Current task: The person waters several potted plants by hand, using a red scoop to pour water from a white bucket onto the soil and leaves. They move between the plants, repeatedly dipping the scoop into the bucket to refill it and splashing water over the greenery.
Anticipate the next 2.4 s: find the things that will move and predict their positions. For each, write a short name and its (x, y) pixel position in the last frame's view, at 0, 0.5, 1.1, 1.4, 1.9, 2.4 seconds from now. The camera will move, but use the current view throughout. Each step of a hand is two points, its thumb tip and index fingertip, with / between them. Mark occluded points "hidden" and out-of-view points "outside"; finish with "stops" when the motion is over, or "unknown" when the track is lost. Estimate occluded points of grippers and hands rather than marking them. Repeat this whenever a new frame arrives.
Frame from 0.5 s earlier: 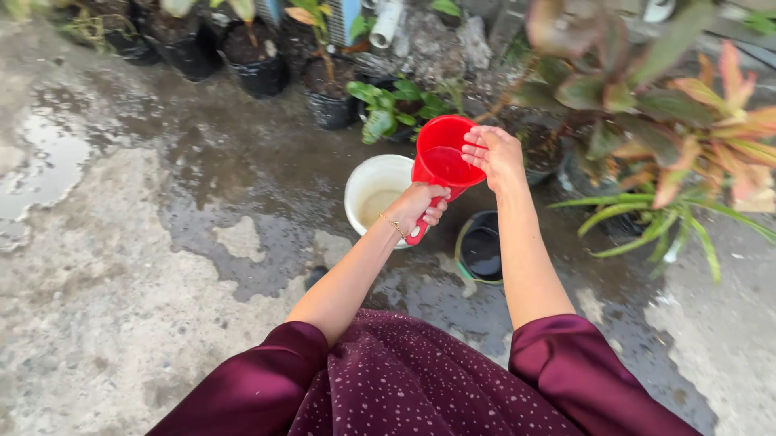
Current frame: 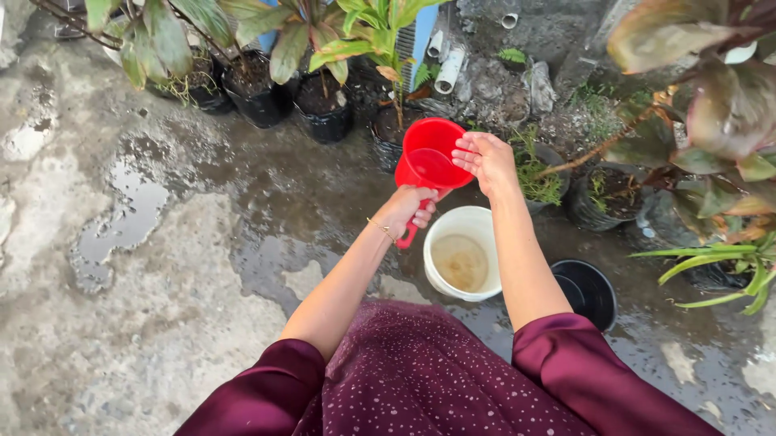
red plastic scoop: (433, 161) (346, 81) outside outside outside outside
left hand: (435, 193)/(432, 198) (355, 118)/(351, 122) (349, 27)/(340, 32) outside/(345, 2) outside outside
right hand: (475, 134)/(466, 136) (417, 86)/(409, 86) (349, 2)/(355, 4) outside outside outside

